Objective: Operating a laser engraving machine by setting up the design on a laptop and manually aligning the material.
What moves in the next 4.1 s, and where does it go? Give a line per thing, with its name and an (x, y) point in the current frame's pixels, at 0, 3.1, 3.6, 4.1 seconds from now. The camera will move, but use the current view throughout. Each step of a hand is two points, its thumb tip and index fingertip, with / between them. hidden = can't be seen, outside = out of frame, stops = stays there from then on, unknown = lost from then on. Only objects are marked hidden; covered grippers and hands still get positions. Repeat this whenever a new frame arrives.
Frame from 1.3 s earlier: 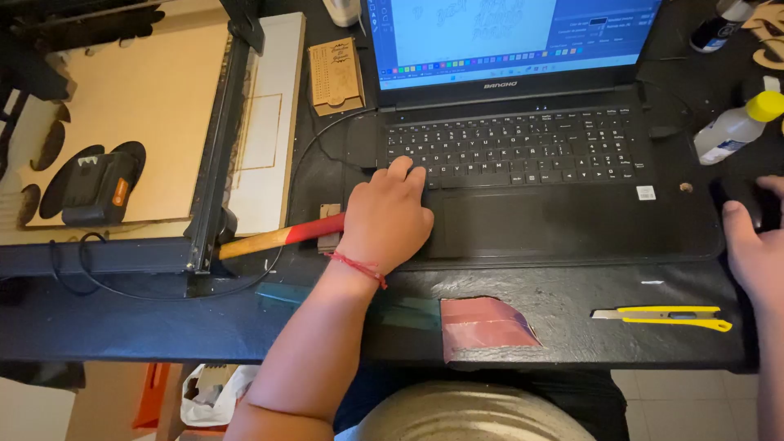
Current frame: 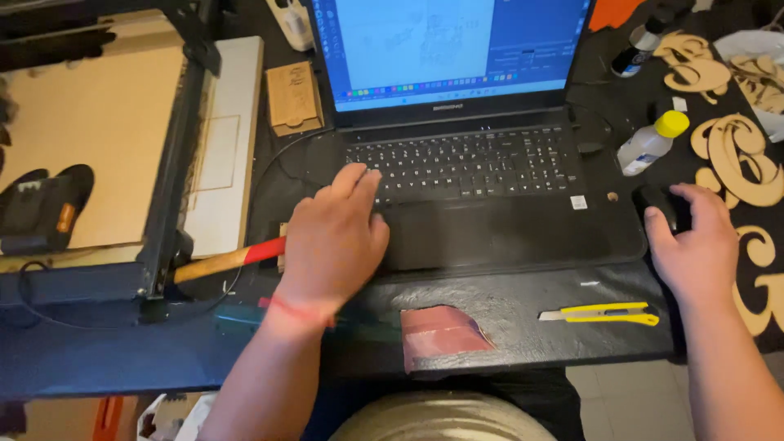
left hand: (368, 218)/(376, 177) (341, 391)/(339, 392) outside (565, 440)/(570, 428)

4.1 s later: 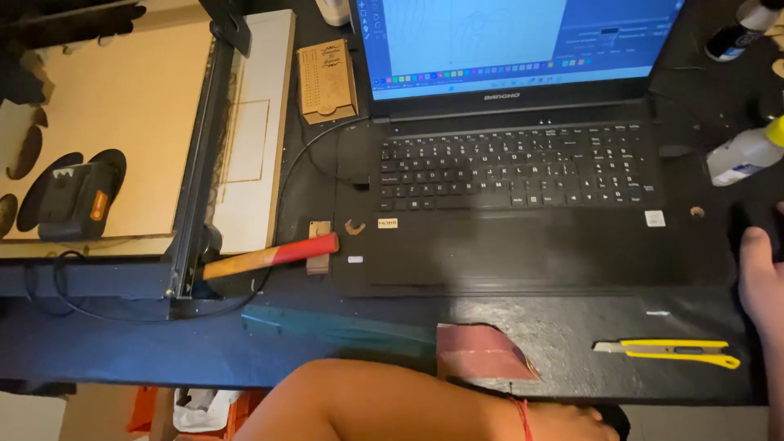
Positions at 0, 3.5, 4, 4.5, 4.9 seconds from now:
black computer mouse: (762, 228) (783, 248) stops
right hand: (757, 229)/(775, 207) (776, 246)/(780, 221) (777, 244)/(782, 221) (772, 238)/(778, 217) (772, 237)/(777, 215)

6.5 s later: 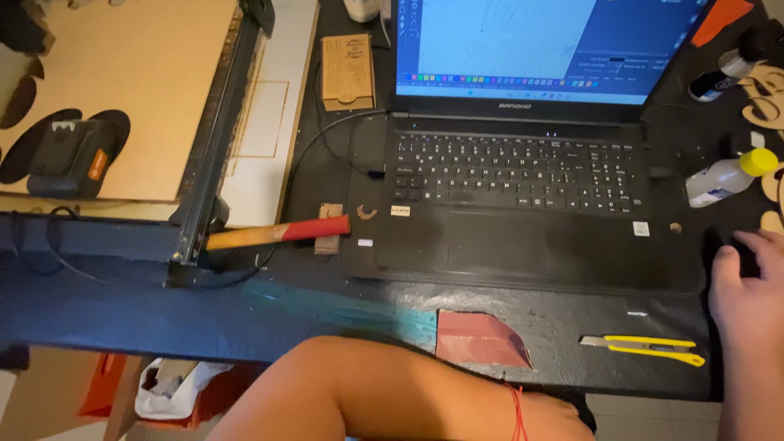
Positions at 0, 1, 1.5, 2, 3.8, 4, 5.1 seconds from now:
left hand: outside (602, 398)/(627, 387) (442, 176)/(455, 174) (441, 181)/(452, 182) (444, 177)/(452, 170) (445, 179)/(452, 172) (441, 209)/(432, 173)
right hand: (729, 252)/(737, 236) (735, 249)/(738, 237) (720, 248)/(721, 234) unknown

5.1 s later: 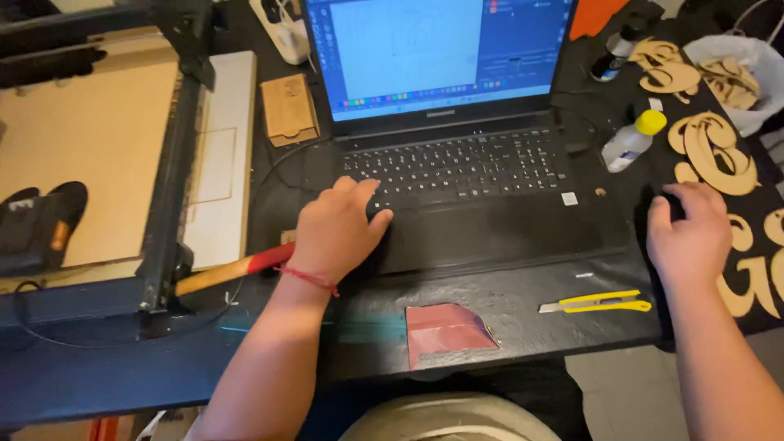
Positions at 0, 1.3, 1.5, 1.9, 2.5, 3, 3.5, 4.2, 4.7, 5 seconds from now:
left hand: (386, 214)/(373, 184) (387, 214)/(373, 184) (389, 215)/(374, 184) (389, 216)/(373, 184) (388, 214)/(374, 185) (386, 216)/(372, 187) (388, 217)/(372, 188) (410, 222)/(397, 193) (461, 220)/(452, 180) (495, 222)/(480, 180)

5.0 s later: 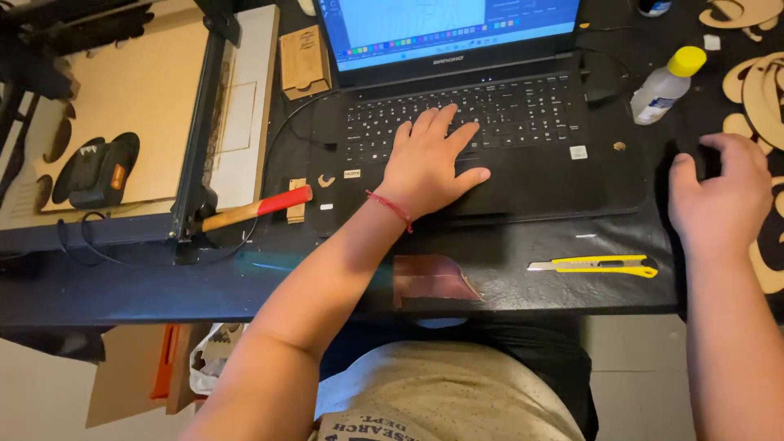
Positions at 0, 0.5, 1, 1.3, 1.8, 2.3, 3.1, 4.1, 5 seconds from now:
black computer mouse: (701, 164) (702, 163) (698, 166) (697, 165) (691, 165) stops
left hand: (485, 172)/(474, 128) (480, 175)/(462, 139) (478, 170)/(459, 135) (478, 169)/(458, 135) (409, 150)/(395, 122) (347, 136)/(345, 127) (356, 143)/(351, 135) stops
right hand: (686, 159)/(705, 142) (687, 160)/(701, 143) (683, 159)/(698, 143) (682, 161)/(697, 144) (677, 164)/(687, 141) (675, 165)/(686, 141) (675, 163)/(683, 143) stops

